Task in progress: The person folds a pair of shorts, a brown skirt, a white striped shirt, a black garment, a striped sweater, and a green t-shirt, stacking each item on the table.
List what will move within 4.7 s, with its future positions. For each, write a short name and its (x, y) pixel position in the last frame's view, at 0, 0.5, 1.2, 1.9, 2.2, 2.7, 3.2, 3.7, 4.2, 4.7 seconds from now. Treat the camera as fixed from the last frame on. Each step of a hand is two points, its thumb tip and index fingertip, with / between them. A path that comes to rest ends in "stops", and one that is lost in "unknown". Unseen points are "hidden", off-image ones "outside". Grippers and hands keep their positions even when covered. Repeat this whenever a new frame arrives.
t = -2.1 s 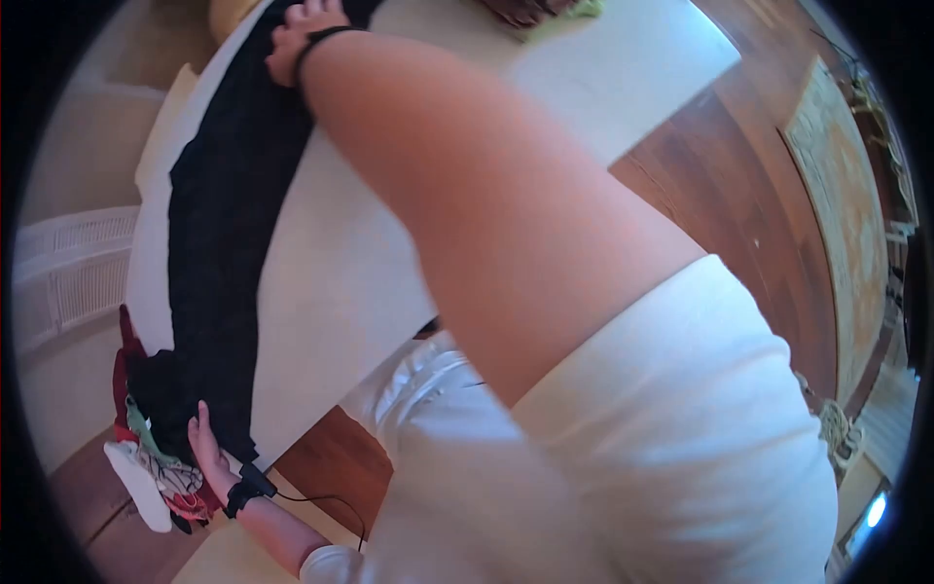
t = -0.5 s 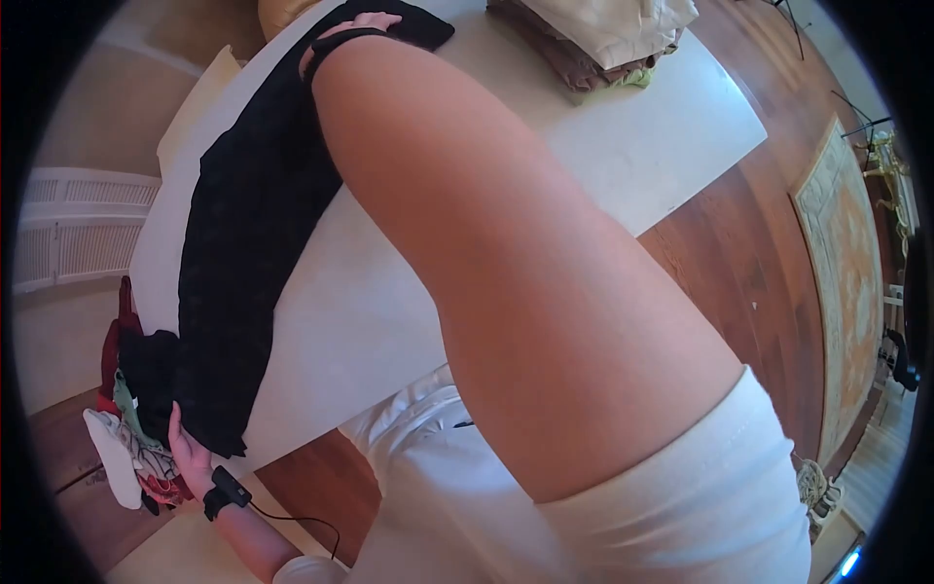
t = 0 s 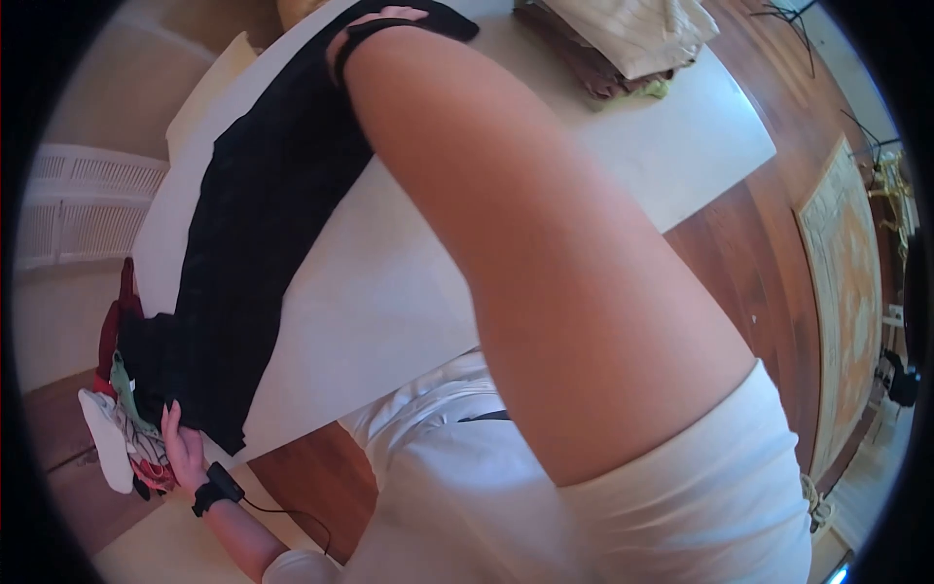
black trousers: (263, 197) (265, 229) (263, 198) (268, 210) (252, 241) (261, 217) (294, 247) (292, 236) (285, 231) (296, 204)
left hand: (171, 406)/(173, 390) (195, 424)/(197, 420) (190, 420)/(189, 421) (179, 429)/(181, 414) (176, 439)/(181, 428) (196, 434)/(199, 427) (210, 465)/(216, 458) (173, 460)/(183, 453) (102, 418)/(107, 398) (75, 158)/(103, 128)

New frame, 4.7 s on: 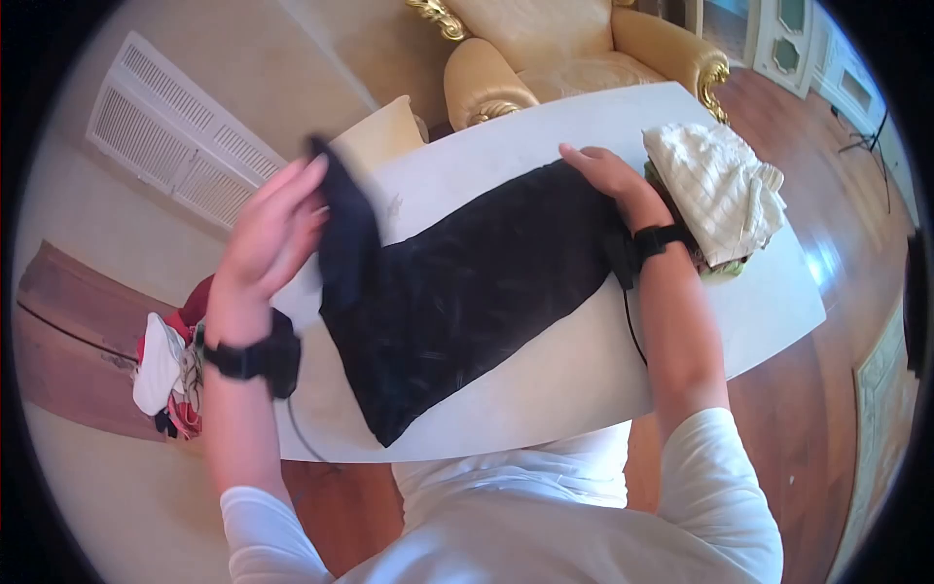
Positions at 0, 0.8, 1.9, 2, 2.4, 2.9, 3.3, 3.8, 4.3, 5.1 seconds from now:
black trousers: (460, 292) (483, 281) (423, 293) (424, 292) (435, 287) (411, 294) (412, 296) (399, 298) (386, 303) (422, 287)
left hand: (307, 163)/(334, 154) (395, 319)/(371, 282) (340, 301)/(329, 302) (339, 302)/(331, 307) (335, 304)/(331, 309) (329, 291)/(325, 296) (341, 306)/(323, 271) (337, 331)/(332, 279) (327, 314)/(338, 279) (309, 290)/(326, 275)
right hand: (558, 143)/(571, 163) (571, 213)/(561, 151) (580, 270)/(553, 244) (573, 253)/(562, 235) (536, 210)/(554, 181) (500, 220)/(495, 184) (382, 339)/(374, 286) (340, 327)/(359, 272) (327, 357)/(333, 290) (409, 288)/(409, 240)

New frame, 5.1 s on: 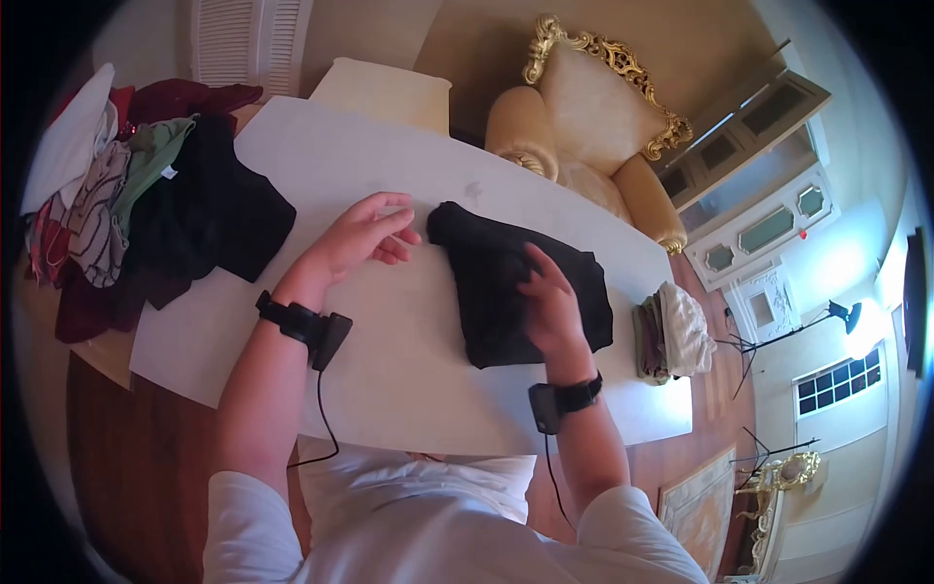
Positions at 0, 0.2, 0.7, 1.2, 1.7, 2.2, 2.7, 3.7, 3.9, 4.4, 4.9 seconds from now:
black trousers: (511, 289) (518, 292) (520, 294) (519, 284) (528, 290) (534, 293) (529, 295) (537, 291) (537, 291) (541, 292) (527, 307)
left hand: (407, 212)/(410, 205) (410, 226)/(410, 221) (409, 233)/(410, 225) stops
right hand: (512, 285)/(517, 243) (533, 305)/(544, 272) (500, 266)/(497, 244) (534, 254)/(550, 238) (527, 330)/(554, 279) (543, 343)/(560, 305) (532, 275)/(547, 250) (512, 350)/(529, 304) (493, 316)/(509, 292) (482, 292)/(488, 280) (495, 274)/(489, 255)

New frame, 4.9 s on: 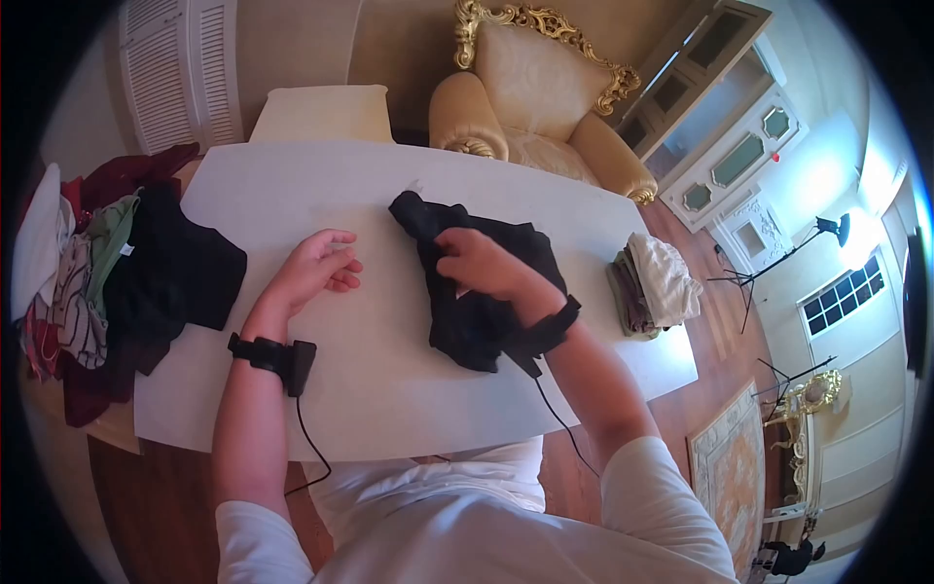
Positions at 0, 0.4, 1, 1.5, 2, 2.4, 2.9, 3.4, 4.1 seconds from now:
black trousers: (485, 292) (521, 280) (487, 279) (413, 286) (421, 282) (426, 287) (418, 302) (427, 300) (583, 299)
left hand: (350, 251)/(354, 241) (350, 249)/(353, 242) (357, 253)/(360, 251) (381, 263)/(381, 258) (399, 270)/(402, 242) (387, 248)/(393, 239) (383, 248)/(393, 242) (396, 285)/(395, 246) (393, 273)/(382, 251)
right hand: (441, 267)/(434, 250) (569, 264)/(560, 262) (504, 264)/(519, 262) (430, 257)/(426, 249) (450, 251)/(429, 246) (447, 274)/(424, 251) (440, 264)/(422, 254) (441, 276)/(422, 253) (613, 268)/(621, 245)

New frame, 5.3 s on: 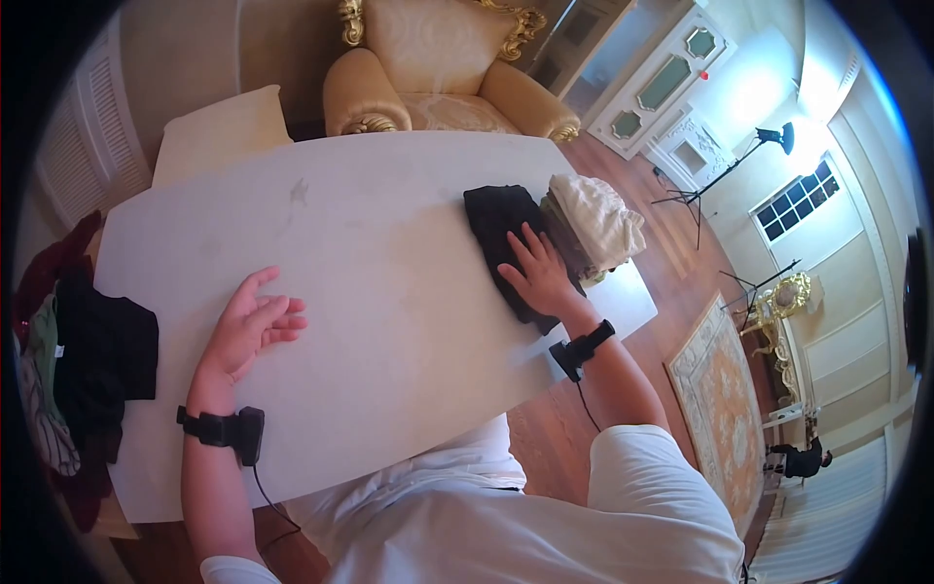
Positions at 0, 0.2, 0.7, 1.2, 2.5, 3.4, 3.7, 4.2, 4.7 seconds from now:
left hand: (282, 297)/(279, 271) (281, 299)/(278, 273) (279, 301)/(276, 276) (284, 304)/(284, 286) (237, 311)/(231, 303) (186, 342)/(176, 316) (92, 357)/(75, 339) unknown

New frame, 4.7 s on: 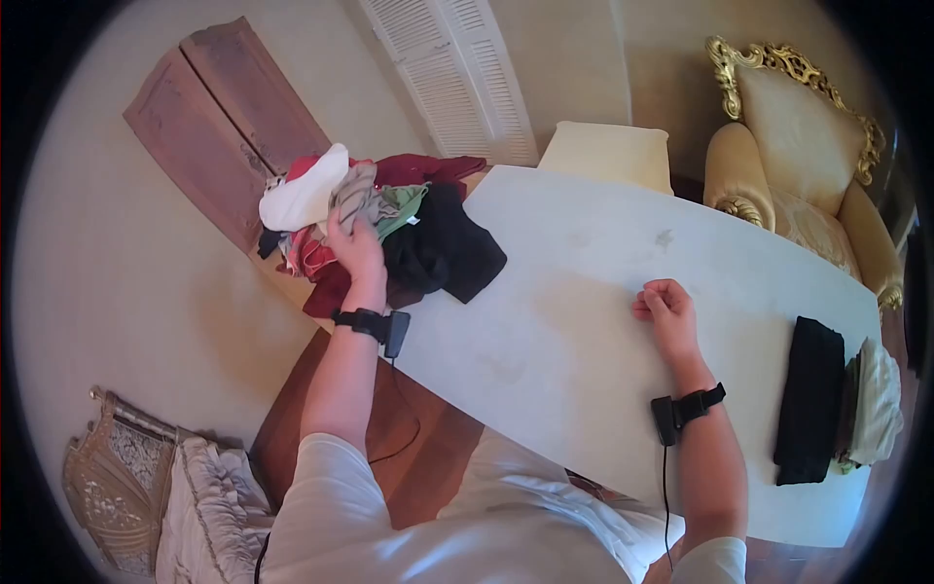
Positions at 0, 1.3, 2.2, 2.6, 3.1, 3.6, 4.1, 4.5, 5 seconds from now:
beige striped sweater: (355, 197) (644, 324) (622, 324) (614, 322) (616, 320) (626, 322) (627, 326) (624, 335) (606, 334)
left hand: (359, 215)/(342, 206) (632, 318)/(631, 269) (608, 257)/(605, 245) (605, 259)/(600, 243) (606, 261)/(601, 246) (620, 278)/(612, 243) (608, 266)/(597, 249) (626, 288)/(622, 273) (617, 270)/(604, 266)
right hand: (648, 290)/(645, 290) (700, 267)/(702, 264) (706, 284)/(714, 270) (700, 286)/(702, 282) (695, 287)/(706, 265) (676, 291)/(689, 278) (683, 284)/(710, 261) (669, 293)/(680, 263) (663, 294)/(672, 273)

